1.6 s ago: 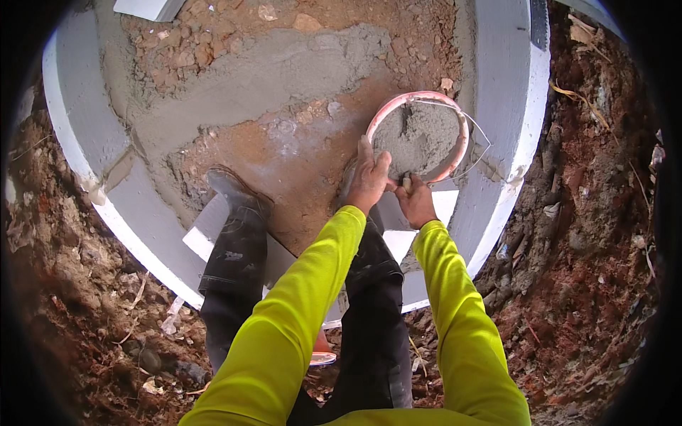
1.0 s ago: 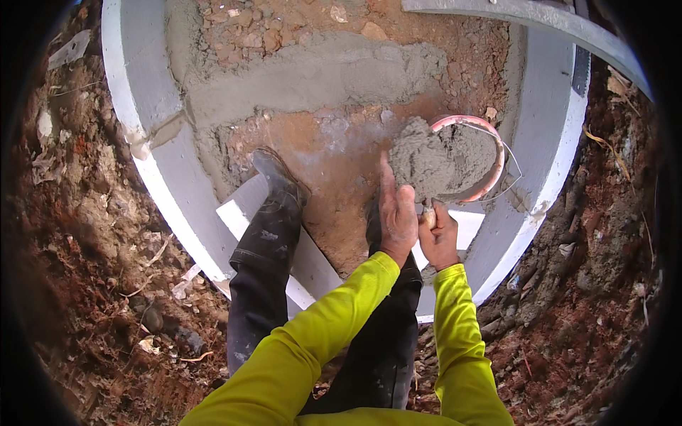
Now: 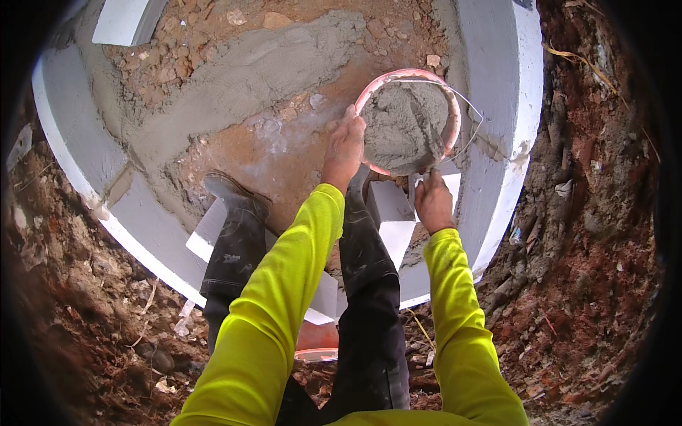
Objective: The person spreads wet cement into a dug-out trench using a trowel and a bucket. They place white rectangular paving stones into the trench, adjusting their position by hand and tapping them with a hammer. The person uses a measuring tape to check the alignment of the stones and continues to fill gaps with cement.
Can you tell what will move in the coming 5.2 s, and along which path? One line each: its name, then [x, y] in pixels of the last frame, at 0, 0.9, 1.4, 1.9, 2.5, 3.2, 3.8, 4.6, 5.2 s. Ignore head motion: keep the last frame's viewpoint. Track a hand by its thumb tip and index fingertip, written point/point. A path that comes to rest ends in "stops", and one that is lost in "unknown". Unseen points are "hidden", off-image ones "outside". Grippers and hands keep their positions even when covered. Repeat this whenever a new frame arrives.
trowel with wooden handle: [430, 144] [265, 150] [438, 122] [397, 152] [394, 176] [370, 132] [397, 151] [245, 162] [177, 148]
left hand: [357, 119]/[349, 108] [198, 185]/[213, 162] [306, 154]/[304, 144] [361, 134]/[361, 116] [318, 159]/[310, 145] [284, 199]/[281, 189] [358, 137]/[356, 116] [283, 227]/[274, 211] [255, 245]/[250, 235]
right hand: [419, 182]/[426, 172] [282, 175]/[281, 153] [436, 172]/[440, 160] [395, 165]/[401, 158] [385, 214]/[387, 201] [382, 186]/[384, 163] [398, 163]/[401, 156] [263, 203]/[259, 182] [182, 172]/[193, 158]

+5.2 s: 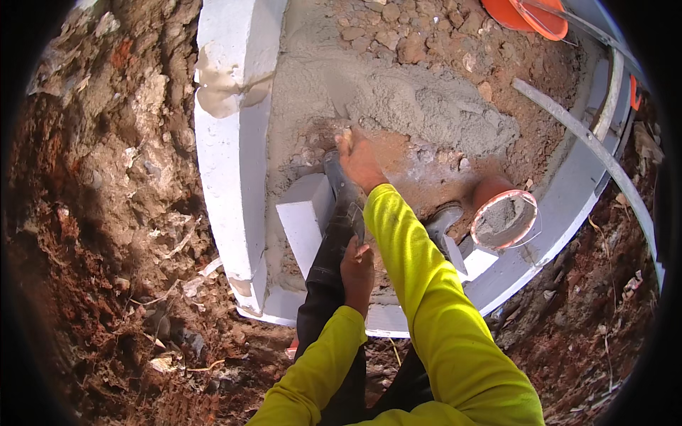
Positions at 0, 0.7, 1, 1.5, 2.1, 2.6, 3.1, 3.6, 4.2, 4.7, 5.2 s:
trowel with wooden handle: [343, 112] [504, 168] [514, 221] [493, 235] [512, 256] [539, 200] [445, 210] [432, 241] [523, 196] [426, 229] [503, 192]
orange bucket of coarse cement: [502, 216] [502, 216] [502, 216] [504, 219] [510, 222] [464, 215] [438, 212] [427, 212] [420, 212] [429, 214] [414, 213]
left hand: [372, 250]/[358, 235] [371, 246]/[358, 231] [367, 245]/[359, 229] [475, 208]/[477, 192] [481, 216]/[479, 215] [423, 229]/[425, 227] [400, 225]/[406, 215] [381, 223]/[387, 214] [370, 218]/[371, 220] [390, 218]/[389, 223] [370, 214]/[366, 219]
right hand: [338, 139]/[349, 132] [471, 179]/[471, 180] [478, 245]/[485, 239] [471, 238]/[472, 234] [474, 266]/[477, 259] [497, 216]/[507, 207] [432, 221]/[431, 212] [419, 264]/[415, 249] [495, 216]/[503, 203] [415, 243]/[415, 231] [483, 225]/[490, 213]

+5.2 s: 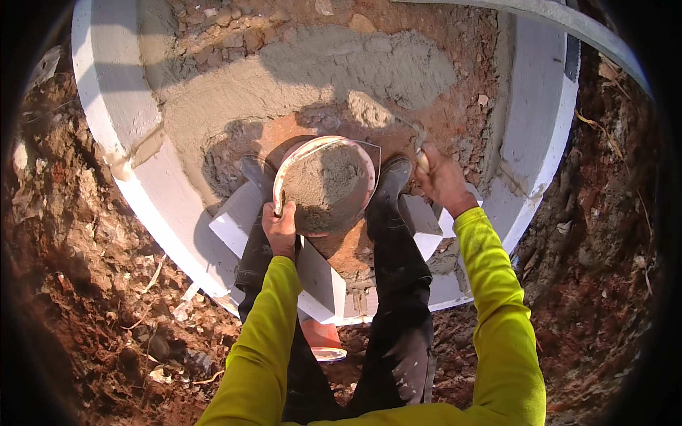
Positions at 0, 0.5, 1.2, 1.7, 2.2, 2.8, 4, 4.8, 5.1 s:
trowel with wooden handle: [392, 120] [443, 193] [468, 179] stops
orange bucket of coarse cement: [324, 186] [426, 184] [452, 165] stops
long white block: [299, 266] [299, 266] [299, 266] [254, 255] [259, 248] [255, 280] [228, 125] [234, 117] [233, 112]
left hand: [286, 204]/[284, 210] [393, 207]/[388, 199] [276, 255]/[261, 246] [319, 279]/[279, 284] [316, 284]/[278, 285] [293, 294]/[258, 259] [234, 145]/[242, 89] [125, 154]/[107, 164] [129, 155]/[111, 162]
right hand: [420, 170]/[421, 152] [459, 234]/[462, 215] [472, 207]/[481, 178] [269, 259]/[250, 264] [265, 258]/[254, 257] [384, 249]/[321, 199] [359, 135]/[339, 63] stops

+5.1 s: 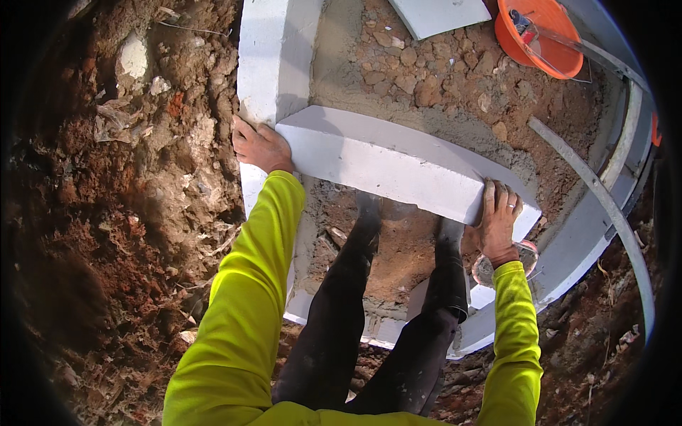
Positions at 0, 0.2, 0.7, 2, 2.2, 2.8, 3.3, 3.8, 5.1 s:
long white block: [405, 168] [409, 171] [414, 174] [408, 171] [410, 173] [405, 172] [403, 169] [407, 164] [417, 213]
left hand: [260, 127]/[233, 120] [256, 127]/[231, 119] [255, 124]/[231, 119] [251, 111]/[230, 113] [247, 109]/[226, 112] [250, 108]/[229, 110] [232, 129]/[203, 126] [290, 119]/[258, 101] [333, 226]/[365, 186]
right hand: [471, 228]/[491, 178] [469, 226]/[489, 176] [503, 209]/[531, 213] [504, 208]/[532, 208] [513, 206]/[536, 211] [517, 199]/[541, 203] [524, 202]/[543, 207] [522, 198]/[541, 201] [482, 270]/[498, 220]

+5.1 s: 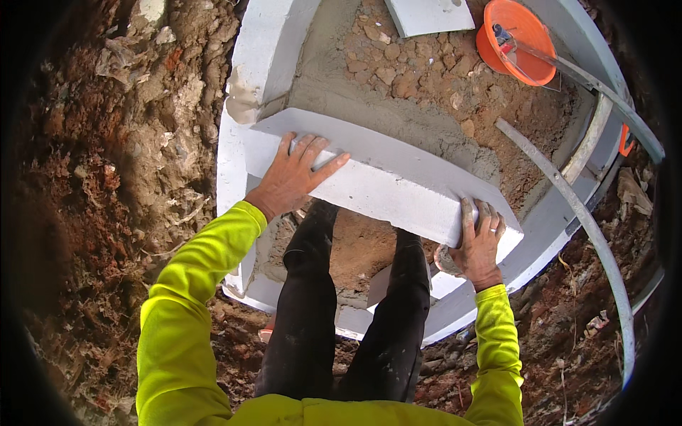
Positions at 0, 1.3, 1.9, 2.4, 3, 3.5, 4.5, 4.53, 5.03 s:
trowel with wooden handle: [472, 270] [472, 270] [472, 270] [472, 270] [468, 264] [457, 260] [475, 267] [475, 265] [446, 266]
long white block: [389, 186] [318, 229] [309, 225] stops
left hand: [306, 193]/[344, 153] [314, 285]/[287, 273] [315, 314]/[305, 302] [264, 290]/[263, 278] [289, 296]/[287, 283] [319, 285]/[320, 271] [349, 264]/[353, 252] [360, 259]/[365, 247] [434, 235]/[439, 221]
right hand: [448, 247]/[465, 198] [311, 232]/[294, 226] [483, 292]/[492, 283] [425, 330]/[434, 325] [453, 291]/[461, 285] [447, 274]/[455, 266] [457, 296]/[469, 287] [458, 297]/[471, 286] [439, 286]/[442, 272]

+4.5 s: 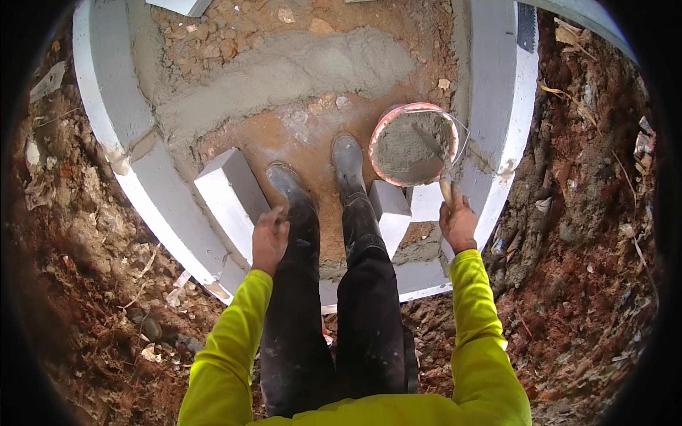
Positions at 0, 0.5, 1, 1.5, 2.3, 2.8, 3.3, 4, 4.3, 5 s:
trowel with wooden handle: [437, 154] [408, 177] [349, 79] [425, 170] [289, 150] [278, 243] [277, 259] [216, 289] [223, 304] [193, 169]
orange bucket of smooth mortar: [314, 325] [314, 325] [314, 325] [314, 325] [314, 325] [319, 321] [298, 327] [189, 292] [184, 282] [176, 244]
left hand: [284, 222]/[281, 207] [370, 151]/[367, 133] [300, 202]/[293, 190] [288, 276]/[278, 263] [320, 301]/[314, 294] [333, 325]/[338, 318] [311, 346]/[308, 345] [188, 339]/[192, 348] [171, 325]/[177, 337] [152, 291]/[152, 291]
right hand: [446, 206]/[454, 184] [418, 205]/[415, 187] [373, 133]/[379, 115] [449, 219]/[453, 210] [360, 230]/[361, 214] [305, 262]/[301, 247] [314, 276]/[302, 263] [242, 273]/[217, 260] [250, 284]/[228, 270] [221, 192]/[221, 171]

